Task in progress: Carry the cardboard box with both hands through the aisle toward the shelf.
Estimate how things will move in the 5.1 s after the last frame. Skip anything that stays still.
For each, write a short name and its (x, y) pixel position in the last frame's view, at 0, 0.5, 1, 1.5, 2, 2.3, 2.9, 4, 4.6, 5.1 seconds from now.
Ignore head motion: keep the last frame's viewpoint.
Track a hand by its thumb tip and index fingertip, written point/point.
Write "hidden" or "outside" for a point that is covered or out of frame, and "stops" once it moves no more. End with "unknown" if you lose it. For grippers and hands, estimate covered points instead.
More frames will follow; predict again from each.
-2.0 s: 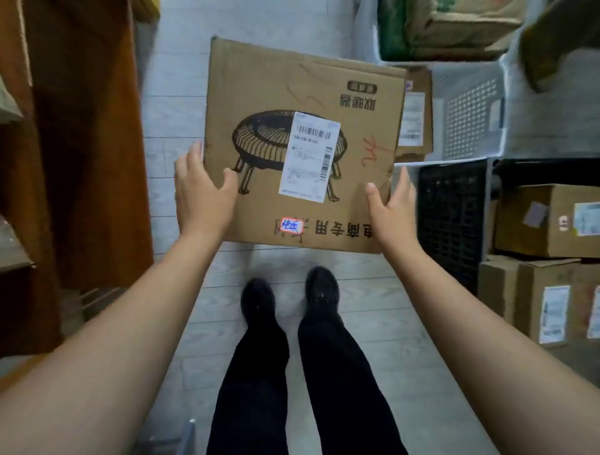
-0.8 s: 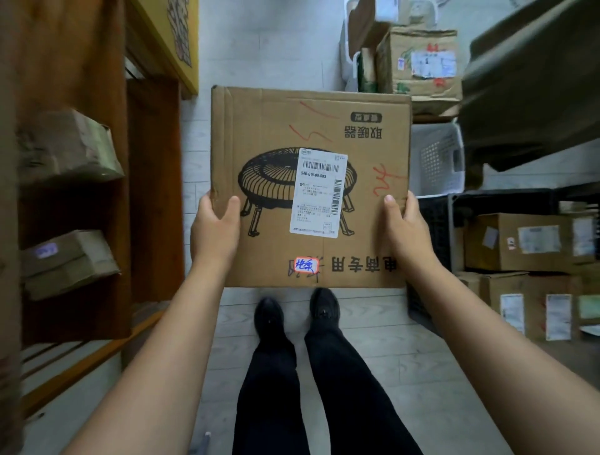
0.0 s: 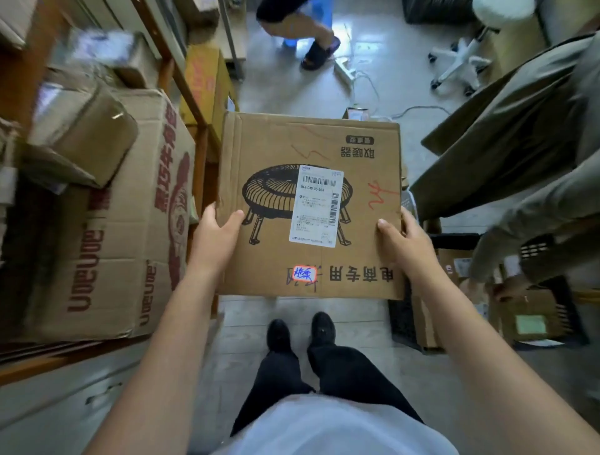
cardboard box with heater drawing: (311, 206) (335, 178) (318, 144) (281, 88) (291, 24) outside outside outside outside outside
left hand: (243, 201)/(218, 197) (250, 176)/(210, 163) (239, 138)/(200, 133) (194, 80)/(164, 72) (213, 4)/(186, 13) outside outside outside outside outside
right hand: (381, 217)/(387, 201) (419, 201)/(428, 175) (400, 157)/(410, 137) (362, 101)/(370, 90) (367, 38)/(371, 31) outside outside outside outside outside

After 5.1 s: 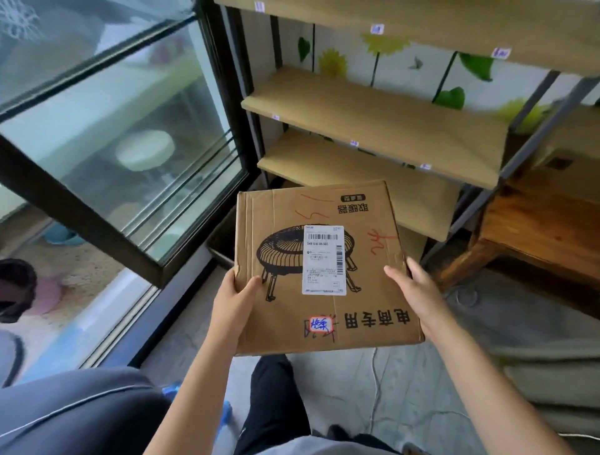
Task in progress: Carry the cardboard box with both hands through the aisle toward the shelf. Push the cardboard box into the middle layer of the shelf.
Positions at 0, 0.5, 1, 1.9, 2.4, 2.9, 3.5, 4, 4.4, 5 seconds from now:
cardboard box with heater drawing: (322, 265) (299, 187) (318, 160) (332, 133) (335, 129) (331, 122) (336, 90) (334, 101) (332, 122) (327, 145)
left hand: (257, 275)/(251, 265) (238, 157)/(238, 155) (266, 124)/(265, 126) (288, 97)/(285, 96) (291, 74)/(283, 81) (281, 66)/(283, 65) (272, 33)/(275, 22) (275, 42)/(276, 29) (280, 70)/(283, 63) (283, 98)/(287, 94)
right hand: (384, 262)/(387, 252) (330, 170)/(339, 173) (347, 138)/(362, 143) (354, 99)/(366, 111) (367, 79)/(379, 110) (374, 83)/(376, 79) (384, 36)/(386, 36) (379, 44)/(386, 54) (374, 77)/(377, 81) (364, 114)/(370, 125)

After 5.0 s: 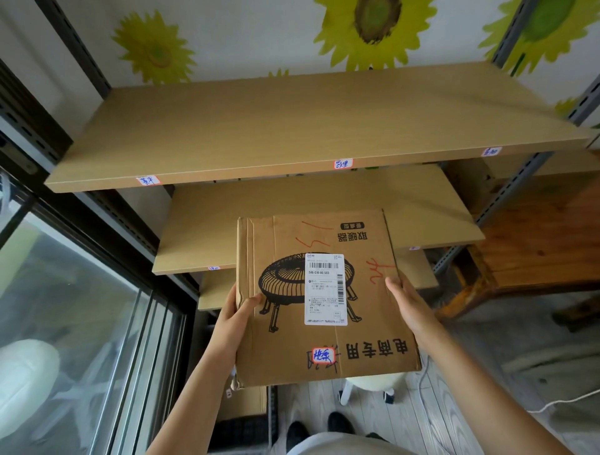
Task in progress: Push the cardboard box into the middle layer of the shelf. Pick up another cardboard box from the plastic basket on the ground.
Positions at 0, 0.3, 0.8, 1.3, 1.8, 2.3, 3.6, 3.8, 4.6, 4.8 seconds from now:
cardboard box with heater drawing: (321, 294) (323, 290) (317, 262) (318, 236) (317, 225) (319, 224) (352, 196) stops
left hand: (258, 295)/(252, 278) (256, 292)/(248, 275) (252, 258)/(253, 253) (256, 262)/(261, 267) (265, 232)/(268, 242) (268, 226)/(266, 229) (181, 355)/(176, 360) (161, 376)/(156, 378) (209, 391)/(203, 387) (217, 388)/(211, 384)
right hand: (386, 273)/(382, 268) (386, 274)/(381, 267) (383, 275)/(375, 274) (373, 238)/(366, 248) (369, 220)/(372, 222) (369, 219)/(379, 217) (266, 326)/(277, 331) (234, 343)/(242, 350) (239, 391)/(252, 382) (246, 387)/(259, 376)

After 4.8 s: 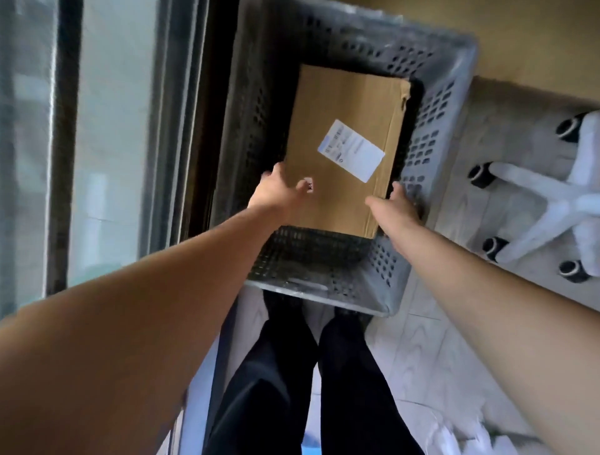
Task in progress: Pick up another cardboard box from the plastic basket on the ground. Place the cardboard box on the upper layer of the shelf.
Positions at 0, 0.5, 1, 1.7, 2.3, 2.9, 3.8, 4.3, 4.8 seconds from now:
plain cardboard box with tilted white label: (345, 152) (343, 154) (333, 163) hidden hidden hidden hidden hidden hidden
left hand: (302, 179)/(282, 162) (309, 158)/(298, 150) (292, 171)/(288, 154) unknown
right hand: (368, 196)/(395, 180) (369, 173)/(383, 172) (377, 179)/(385, 177) unknown

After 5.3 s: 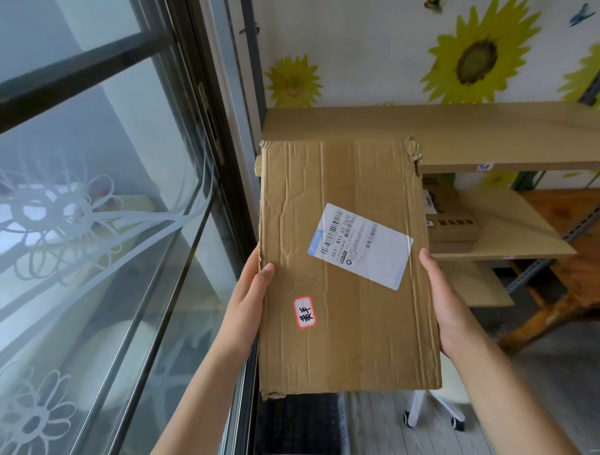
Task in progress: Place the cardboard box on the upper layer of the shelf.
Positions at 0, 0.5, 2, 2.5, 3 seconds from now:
plain cardboard box with tilted white label: (345, 265) (331, 305) (337, 176) (346, 109) (334, 109)
left hand: (270, 265)/(274, 244) (278, 298)/(271, 287) (271, 200)/(281, 199) (284, 99)/(303, 116) (282, 89)/(296, 115)
right hand: (429, 238)/(402, 243) (386, 286)/(385, 279) (431, 167)/(402, 165) (414, 103)/(392, 113) (392, 101)/(377, 122)

